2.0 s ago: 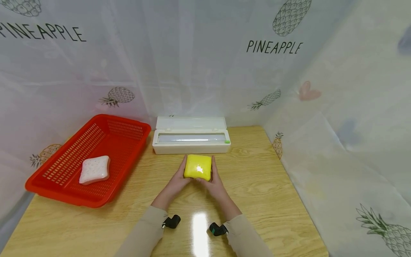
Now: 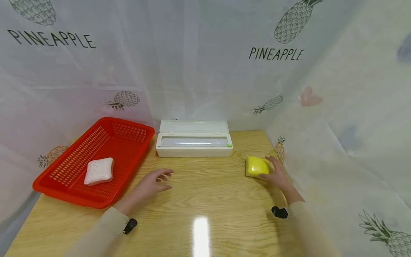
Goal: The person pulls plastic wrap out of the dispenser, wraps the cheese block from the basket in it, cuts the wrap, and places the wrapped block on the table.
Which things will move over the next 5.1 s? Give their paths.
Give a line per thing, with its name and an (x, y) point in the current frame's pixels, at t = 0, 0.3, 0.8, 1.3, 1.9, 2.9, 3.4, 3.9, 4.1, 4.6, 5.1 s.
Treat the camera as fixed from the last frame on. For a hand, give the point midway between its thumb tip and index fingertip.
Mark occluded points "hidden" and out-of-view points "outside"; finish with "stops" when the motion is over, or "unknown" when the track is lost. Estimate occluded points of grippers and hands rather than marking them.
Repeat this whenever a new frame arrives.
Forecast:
left hand: (172, 181) (168, 170) (167, 149) (171, 144) (171, 142) (169, 138) (169, 136) stops
right hand: (265, 167) (254, 156) (231, 144) (216, 145) (213, 147) (214, 143) (221, 144) (225, 138) (225, 136) (225, 136) (226, 132)

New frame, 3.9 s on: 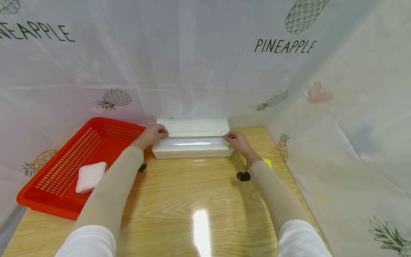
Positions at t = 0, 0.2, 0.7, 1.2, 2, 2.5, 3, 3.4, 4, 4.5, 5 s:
clear plastic wrap sheet: (195, 137) (195, 137) (195, 137) (197, 134) (195, 128) (194, 124) (194, 118) (194, 115) (195, 111) (197, 106) (199, 115)
left hand: (167, 136) (167, 135) (166, 133) (166, 135) (160, 120) (156, 113) (150, 100) (146, 91) (145, 81) (145, 68) (137, 83)
right hand: (226, 138) (226, 136) (227, 136) (227, 132) (232, 118) (235, 107) (237, 96) (242, 89) (250, 75) (259, 65) (269, 89)

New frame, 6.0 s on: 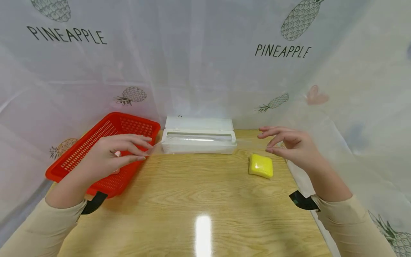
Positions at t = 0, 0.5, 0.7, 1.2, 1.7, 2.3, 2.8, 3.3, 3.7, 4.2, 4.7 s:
clear plastic wrap sheet: (203, 146) (201, 166) (200, 173) (199, 182) (198, 183) stops
left hand: (141, 161) (144, 193) (148, 204) (156, 224) (159, 230) (159, 232) (136, 179) (121, 163) (118, 170) unknown
right hand: (271, 151) (261, 183) (254, 195) (243, 212) (239, 217) (237, 221) (222, 188) (199, 182) (191, 187) stops

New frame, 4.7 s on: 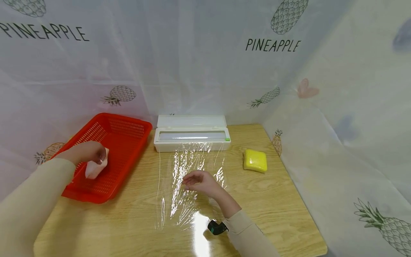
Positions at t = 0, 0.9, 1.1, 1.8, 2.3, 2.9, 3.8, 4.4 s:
white speckled cheese block: (97, 163) (140, 141) (157, 151) (187, 166) (191, 171) (192, 183) (195, 187) (195, 187)
left hand: (100, 164) (132, 139) (152, 149) (185, 169) (180, 177) (183, 190) (177, 200) (162, 233)
right hand: (184, 186) (183, 177) (183, 175) (191, 170) (200, 180) (202, 191) (216, 197) (234, 217)

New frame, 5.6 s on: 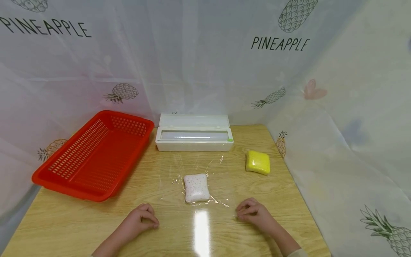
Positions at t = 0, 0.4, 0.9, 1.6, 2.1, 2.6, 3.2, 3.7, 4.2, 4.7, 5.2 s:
left hand: (157, 230) (156, 209) (159, 187) (163, 189) (164, 190) (164, 190) (159, 184) (184, 204) (183, 202) (170, 201) (161, 201)
right hand: (240, 220) (241, 198) (235, 184) (229, 184) (230, 184) (228, 184) (229, 183) (209, 200) (212, 200) (221, 196) (225, 195)

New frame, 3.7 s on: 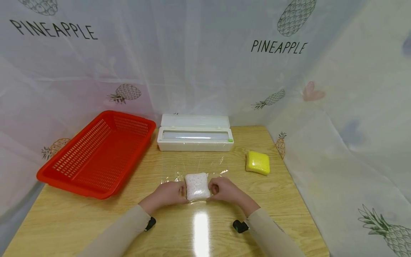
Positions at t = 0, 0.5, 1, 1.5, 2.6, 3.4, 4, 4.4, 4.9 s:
white speckled cheese block: (198, 186) (198, 186) (198, 186) (198, 186) (198, 187) (198, 185) (198, 181) (196, 175) (197, 170)
clear plastic wrap sheet: (196, 176) (196, 177) (196, 177) (196, 177) (196, 175) (196, 170) (196, 167) (195, 163) (195, 161)
left hand: (185, 202) (184, 201) (171, 200) (162, 199) (195, 200) (194, 191) (194, 185) (194, 179) (194, 172)
right hand: (209, 199) (212, 199) (222, 195) (225, 194) (199, 198) (199, 190) (203, 190) (203, 182) (203, 173)

